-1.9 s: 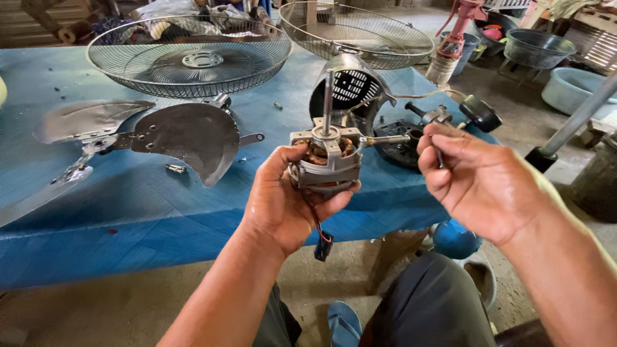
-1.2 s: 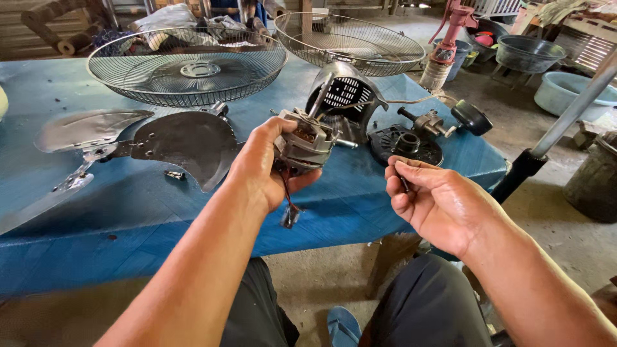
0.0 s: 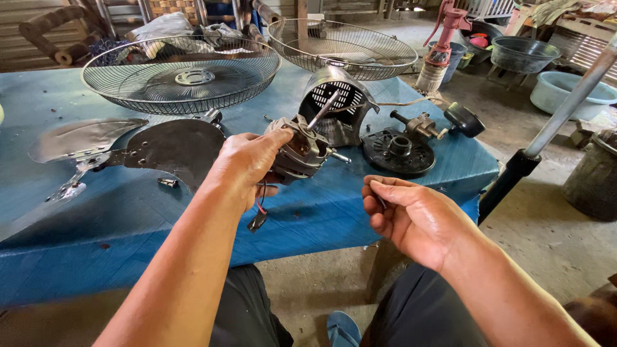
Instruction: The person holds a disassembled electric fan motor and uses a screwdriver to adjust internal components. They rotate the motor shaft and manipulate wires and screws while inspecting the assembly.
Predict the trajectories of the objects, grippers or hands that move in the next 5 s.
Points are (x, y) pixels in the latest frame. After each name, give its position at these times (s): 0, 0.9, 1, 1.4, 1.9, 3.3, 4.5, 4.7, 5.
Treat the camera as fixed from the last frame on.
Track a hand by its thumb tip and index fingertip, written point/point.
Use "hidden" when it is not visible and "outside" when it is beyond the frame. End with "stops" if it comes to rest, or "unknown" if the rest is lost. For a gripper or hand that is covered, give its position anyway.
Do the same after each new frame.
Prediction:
long steel screw: (380, 200) (367, 167) (365, 170) (356, 178) (332, 151) (307, 140) stops
left hand: (290, 132)/(285, 148) (280, 131)/(252, 122) (281, 133)/(256, 123) (281, 133)/(257, 121) (285, 136)/(297, 137) (297, 138)/(303, 146) (303, 133)/(300, 136) stops
right hand: (379, 182)/(369, 181) (359, 151)/(354, 152) (358, 155)/(352, 157) (350, 164)/(345, 165) (333, 141)/(327, 136) (316, 137)/(314, 139) (311, 129)/(304, 144) (311, 134)/(303, 143) (312, 132)/(306, 138)

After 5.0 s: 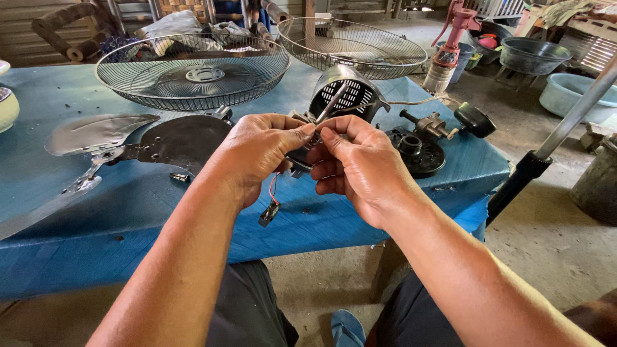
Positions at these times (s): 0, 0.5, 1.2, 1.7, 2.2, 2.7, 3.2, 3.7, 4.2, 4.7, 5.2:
long steel screw: (317, 131) (319, 131) (317, 128) (316, 128) (316, 128) (312, 135) (302, 125) (300, 129) stops
left hand: (314, 128)/(313, 135) (314, 130)/(314, 135) (308, 123)/(313, 135) (307, 122)/(310, 134) (311, 134)/(311, 132) (312, 145)/(307, 123) (291, 151)/(286, 119) (286, 156)/(289, 123) (289, 153)/(290, 124) (294, 152)/(291, 124) (306, 147)/(291, 122)
right hand: (324, 128)/(318, 133) (325, 125)/(314, 136) (323, 131)/(322, 138) (325, 127)/(321, 132) (322, 123)/(321, 140) (322, 130)/(319, 140) (309, 111)/(313, 118) (307, 116)/(313, 117) (305, 118)/(311, 117) (294, 116)/(320, 122) (289, 110)/(323, 126)

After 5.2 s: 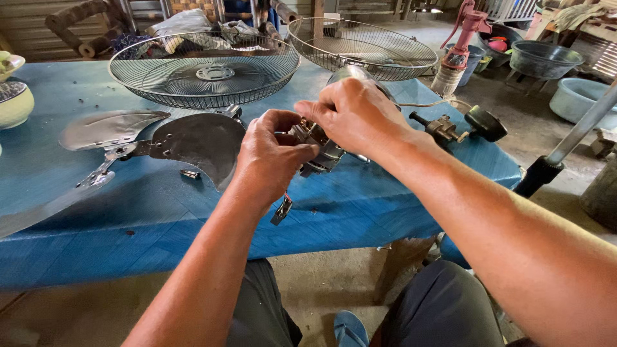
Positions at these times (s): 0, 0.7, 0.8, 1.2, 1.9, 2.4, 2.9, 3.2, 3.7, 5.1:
left hand: (318, 146)/(304, 121) (339, 168)/(282, 108) (336, 164)/(287, 114) (337, 162)/(305, 129) (337, 162)/(295, 122) (336, 164)/(296, 124) (335, 163)/(299, 128) (336, 160)/(302, 129) (334, 164)/(286, 117) (187, 190)/(189, 169)
right hand: (302, 109)/(335, 126) (308, 112)/(325, 121) (303, 111)/(325, 120) (295, 109)/(310, 116) (306, 115)/(332, 122) (302, 106)/(333, 126) (351, 112)/(363, 126) (351, 137)/(351, 138) (340, 129)/(364, 154) (339, 135)/(361, 162)

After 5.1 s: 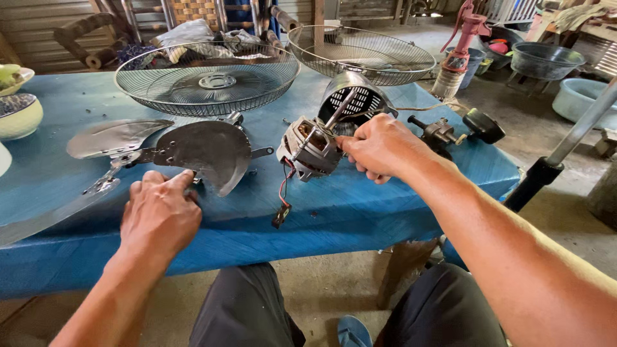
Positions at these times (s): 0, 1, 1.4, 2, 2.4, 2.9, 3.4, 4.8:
metal electric fan motor: (308, 148) (308, 148) (308, 148) (308, 148) (308, 148) (308, 148) (320, 150) (327, 151)
long steel screw: (303, 144) (303, 144) (303, 144) hidden hidden hidden (309, 147) (301, 162)
long steel screw: (195, 180) hidden hidden (337, 117) (329, 121) (327, 124) (387, 108) (369, 104)
left hand: (190, 194)/(192, 174) (192, 190)/(183, 189) (201, 162)/(195, 164) (334, 114)/(329, 125) (332, 112)/(332, 127) (315, 105)/(321, 118) (278, 121)/(291, 119) (299, 131)/(310, 139)
right hand: (336, 138)/(359, 165) (340, 141)/(354, 163) (338, 143)/(344, 157) (351, 121)/(337, 108) (338, 126)/(325, 119) (343, 119)/(337, 117) (390, 98)/(388, 102) (373, 97)/(370, 102)

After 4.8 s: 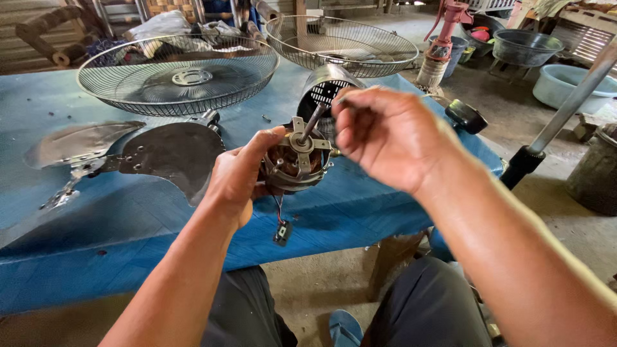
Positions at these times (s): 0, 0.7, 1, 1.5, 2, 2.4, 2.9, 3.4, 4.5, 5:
long steel screw: (278, 164) (276, 180) (275, 176) (276, 174) (276, 175) stops
long steel screw: (343, 102) (324, 122) (321, 123) (323, 123) (322, 126) (324, 124) (323, 127) (325, 133) hidden hidden
left hand: (272, 132)/(287, 139) (273, 143)/(290, 149) (272, 138)/(289, 150) (272, 138)/(290, 146) (272, 138)/(288, 150) stops
right hand: (349, 93)/(346, 98) (330, 116)/(330, 110) (326, 118)/(327, 111) (325, 121)/(324, 114) (322, 126)/(321, 119) (332, 120)/(330, 117) (328, 123)/(329, 117) (326, 131)/(330, 124) (316, 131)/(336, 129) (331, 113)/(351, 133)

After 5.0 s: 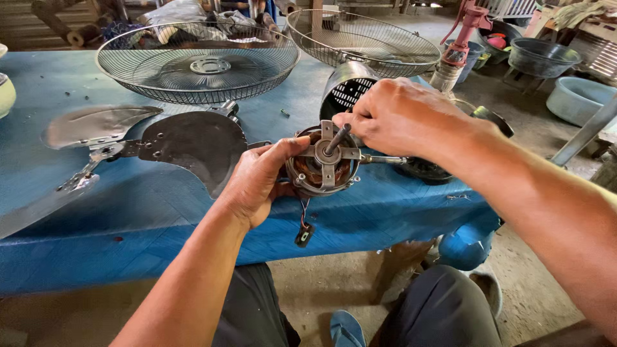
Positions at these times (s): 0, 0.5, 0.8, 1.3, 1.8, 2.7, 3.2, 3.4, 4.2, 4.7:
metal electric fan motor: (323, 160) (333, 163) (348, 164) (353, 163) (355, 162) (362, 163) (358, 164) stops
long steel screw: (300, 178) (322, 195) (343, 207) (348, 208) (354, 208) (359, 209) (356, 209) stops
long steel screw: hidden hidden hidden (380, 129) (382, 127) (399, 125) (388, 129) (384, 127) (396, 130) (391, 125)
left hand: (299, 139)/(312, 152) (322, 160)/(317, 156) (351, 173)/(327, 160) (359, 173)/(327, 158) (361, 173)/(331, 159) (365, 169)/(338, 159) (362, 167)/(333, 158) (361, 168)/(332, 159) (363, 174)/(333, 162) (360, 167)/(333, 151)
right hand: (359, 115)/(376, 137) (357, 131)/(369, 123) (389, 127)/(419, 147) (389, 127)/(428, 148) (394, 130)/(409, 140) (396, 137)/(400, 120) (395, 133)/(400, 122) (386, 128)/(412, 135) (403, 96)/(414, 129) (387, 140)/(401, 124)

